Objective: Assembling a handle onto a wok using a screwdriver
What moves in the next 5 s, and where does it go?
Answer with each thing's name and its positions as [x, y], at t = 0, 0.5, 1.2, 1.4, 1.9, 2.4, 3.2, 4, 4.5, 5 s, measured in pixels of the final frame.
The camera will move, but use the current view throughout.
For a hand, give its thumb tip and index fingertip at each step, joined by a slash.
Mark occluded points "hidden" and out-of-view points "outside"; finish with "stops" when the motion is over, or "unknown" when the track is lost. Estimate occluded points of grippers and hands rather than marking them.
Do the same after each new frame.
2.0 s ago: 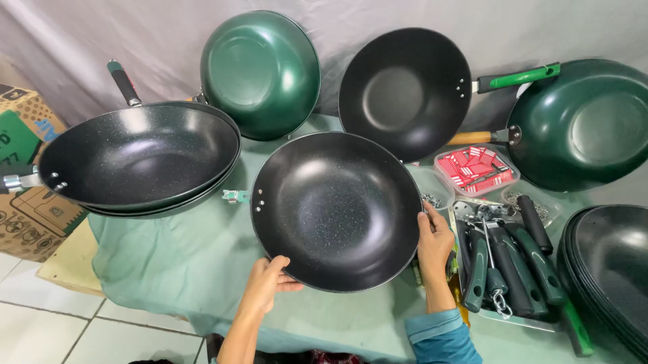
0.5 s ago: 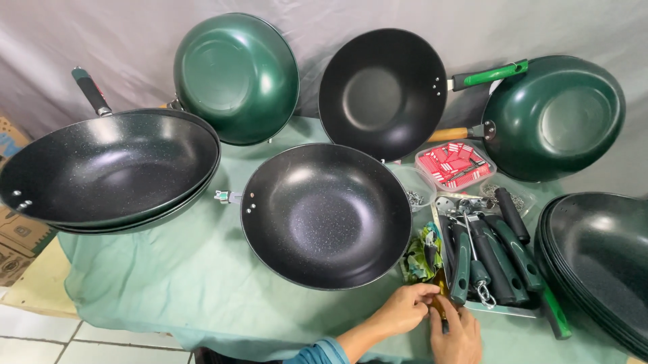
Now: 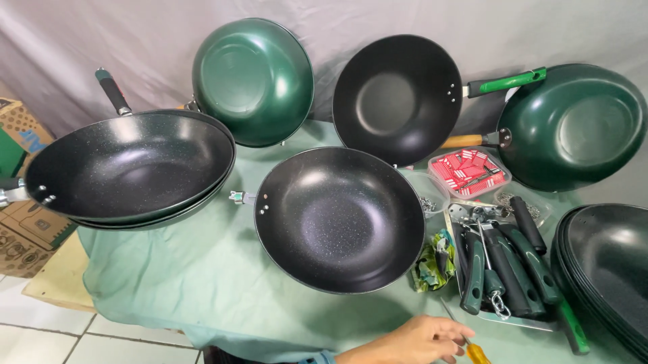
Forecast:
black speckled wok with bare handle bracket: [339, 220] [339, 220] [346, 220] [346, 222] [356, 235] stops
yellow-handled screwdriver: [470, 346] [419, 298] [332, 212] [338, 223] [337, 238] [331, 205] [329, 210] [328, 206] stops
left hand: [455, 347]/[473, 335] [383, 297]/[400, 282] [258, 205]/[258, 199] [249, 207]/[257, 204] [265, 212]/[269, 212] [271, 200]/[277, 201] [272, 207]/[276, 203] [274, 208]/[277, 202] stops

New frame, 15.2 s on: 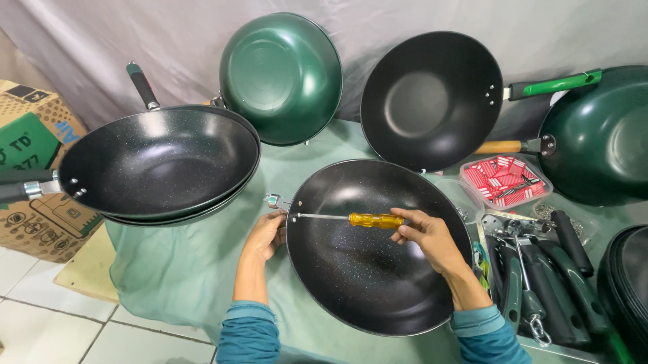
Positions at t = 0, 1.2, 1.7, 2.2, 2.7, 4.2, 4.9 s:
right hand: [400, 229]/[395, 211] [399, 217]/[394, 215] [396, 223]/[395, 215] [396, 227]/[396, 214] [396, 225]/[396, 213] [397, 215]/[391, 213] [396, 220]/[394, 212]

